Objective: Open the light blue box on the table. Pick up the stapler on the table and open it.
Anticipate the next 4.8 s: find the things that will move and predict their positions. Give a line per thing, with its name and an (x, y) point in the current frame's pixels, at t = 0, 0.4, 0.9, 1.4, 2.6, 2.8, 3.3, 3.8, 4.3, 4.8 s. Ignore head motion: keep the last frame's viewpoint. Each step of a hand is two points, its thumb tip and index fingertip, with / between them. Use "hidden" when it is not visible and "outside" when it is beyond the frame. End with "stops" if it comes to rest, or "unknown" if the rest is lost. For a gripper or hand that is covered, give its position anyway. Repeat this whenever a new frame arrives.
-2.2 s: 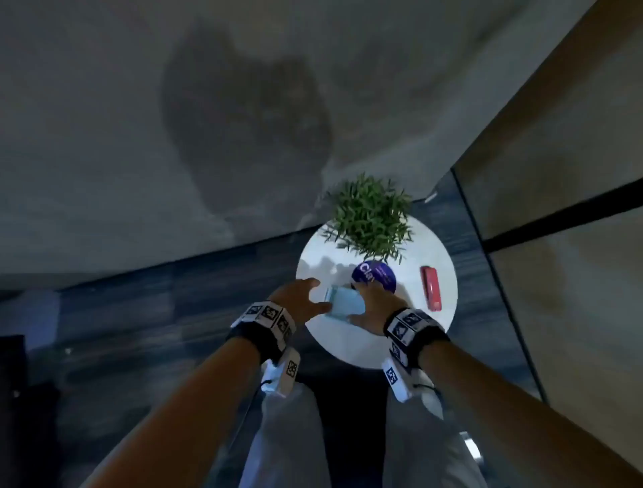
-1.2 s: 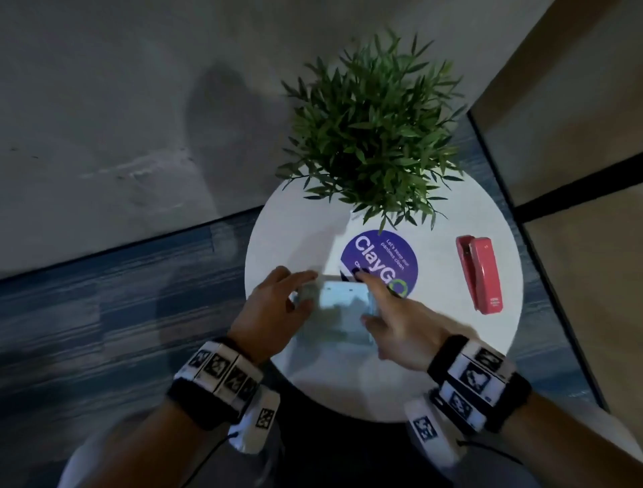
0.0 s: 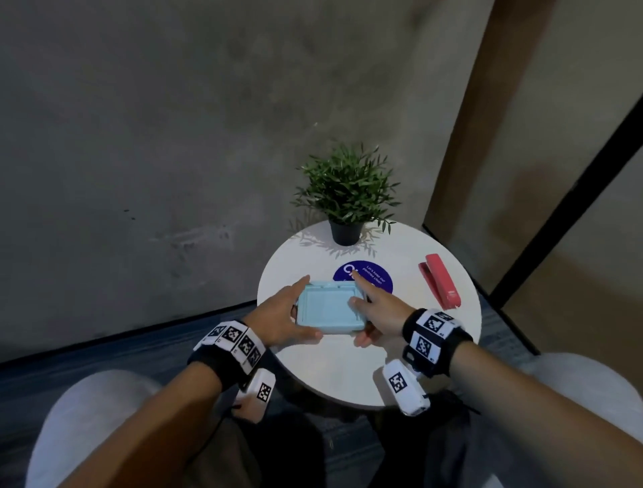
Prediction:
light blue box lid: (331, 305) (330, 290) (330, 292) (329, 291) (324, 286) (321, 278) (312, 256) (312, 251) (317, 256) (319, 258)
clear plastic box of staples: (331, 328) (330, 320) (332, 319) (332, 318) (326, 315) (326, 309) (325, 301) stops
left hand: (320, 338)/(307, 276) (319, 322)/(307, 275) (320, 320)/(307, 276) (320, 321)/(303, 269) (315, 314)/(307, 270) (313, 303)/(300, 262) (300, 268)/(283, 244) (304, 258)/(298, 252) (303, 262)/(300, 251) (307, 263)/(295, 252)
right hand: (350, 297)/(354, 269) (355, 294)/(342, 285) (365, 294)/(350, 280) (364, 314)/(361, 296) (341, 304)/(344, 263) (349, 275)/(346, 262) (345, 298)/(345, 269) (350, 310)/(349, 274) stops

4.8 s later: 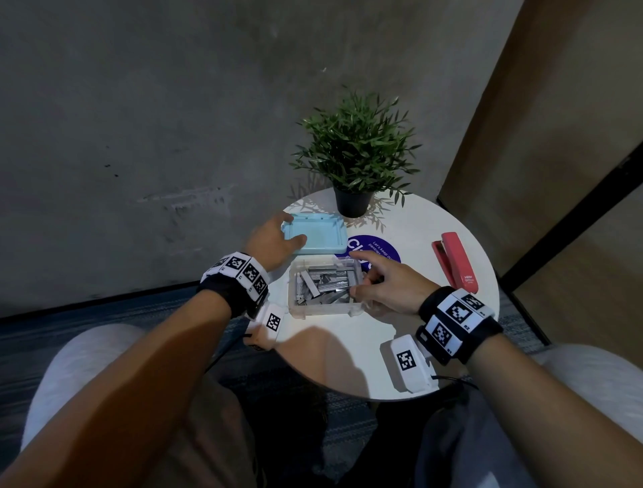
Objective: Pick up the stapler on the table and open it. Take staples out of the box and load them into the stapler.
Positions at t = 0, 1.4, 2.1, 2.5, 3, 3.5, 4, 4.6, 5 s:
red stapler: (455, 263) (452, 260) (381, 261) (369, 266) (363, 254) (362, 254) (365, 243) (352, 210) (353, 259)
left hand: (305, 235)/(293, 221) (325, 268)/(326, 268) (363, 254)/(360, 216) (362, 252)/(361, 251) (358, 227)/(361, 231) (358, 225)/(360, 230) (327, 204)/(332, 211) (285, 179)/(302, 182) (312, 198)/(330, 188)
right hand: (351, 288)/(350, 251) (439, 258)/(456, 250) (367, 256)/(368, 249) (357, 267)/(367, 259) (359, 243)/(362, 219) (360, 241)/(363, 219) (391, 213)/(407, 197) (409, 242)/(413, 229) (337, 267)/(332, 263)

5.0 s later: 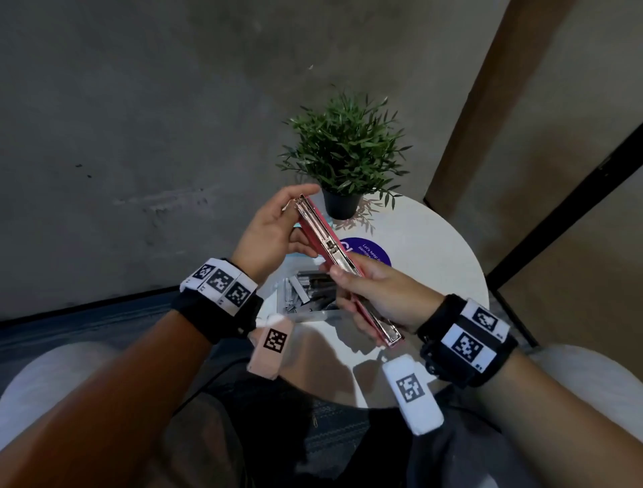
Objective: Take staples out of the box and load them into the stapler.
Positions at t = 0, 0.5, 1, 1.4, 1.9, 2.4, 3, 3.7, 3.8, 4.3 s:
red stapler: (346, 267) (396, 231) (389, 240) (388, 244) (386, 246) (384, 250) (374, 263) (364, 270) stops
strip of staples: hidden hidden hidden (314, 277) (323, 254) (320, 241) (310, 213) (304, 216) (303, 218) (305, 222)
left hand: (301, 201)/(320, 191) (315, 253)/(316, 257) (321, 289)/(321, 286) (315, 275)/(319, 272) (311, 255)/(339, 250) (323, 250)/(334, 236) (301, 215)/(306, 205) (295, 207)/(301, 206) (294, 207)/(300, 207) (296, 208)/(302, 211)
right hand: (328, 273)/(322, 268) (382, 227)/(385, 233) (373, 238)/(380, 242) (372, 239)/(378, 244) (370, 243)/(375, 247) (369, 247)/(373, 251) (357, 259)/(363, 263) (345, 267)/(348, 272) stops

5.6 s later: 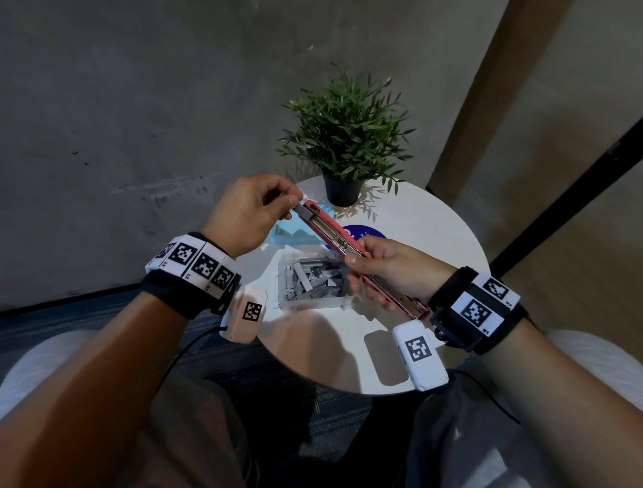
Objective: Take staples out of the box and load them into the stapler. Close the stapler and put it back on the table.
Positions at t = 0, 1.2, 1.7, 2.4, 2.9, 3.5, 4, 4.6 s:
red stapler: (363, 259) (360, 260) (357, 258) (360, 256) (362, 258) (356, 222) (364, 233) (365, 213)
left hand: (295, 196)/(300, 199) (299, 201)/(305, 204) (306, 203)/(302, 196) (323, 213)/(320, 197) (324, 237)/(329, 211) (317, 223)/(314, 210) (340, 238)/(337, 228) (343, 233)/(347, 219)
right hand: (344, 256)/(350, 261) (341, 258)/(346, 263) (342, 257)/(347, 261) (342, 252)/(345, 256) (347, 258)/(350, 262) (407, 216)/(405, 209) (372, 219)/(385, 209) (368, 223)/(362, 192)

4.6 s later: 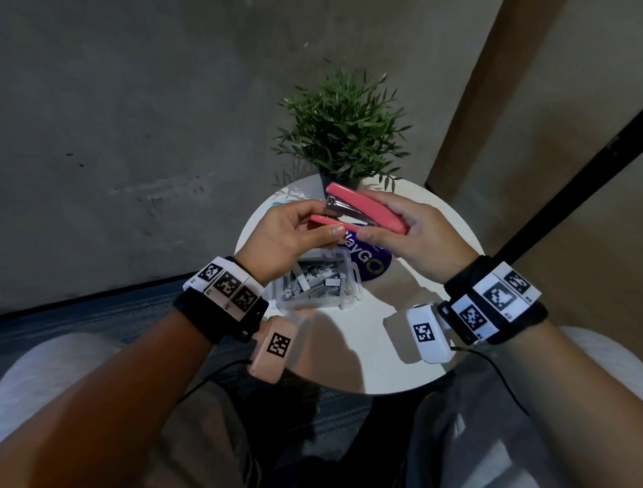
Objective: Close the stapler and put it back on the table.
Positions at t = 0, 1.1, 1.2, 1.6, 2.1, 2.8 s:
red stapler: (361, 211) (357, 227) (358, 225) (366, 238) (404, 230) (417, 239)
left hand: (339, 232)/(343, 217) (347, 238)/(349, 224) (347, 239)/(351, 223) (344, 241)/(347, 212) (337, 292)/(326, 242) (333, 302)/(324, 251)
right hand: (364, 222)/(358, 190) (351, 243)/(348, 207) (348, 246)/(353, 206) (367, 238)/(349, 231) (386, 240)/(403, 235) (404, 251)/(419, 232)

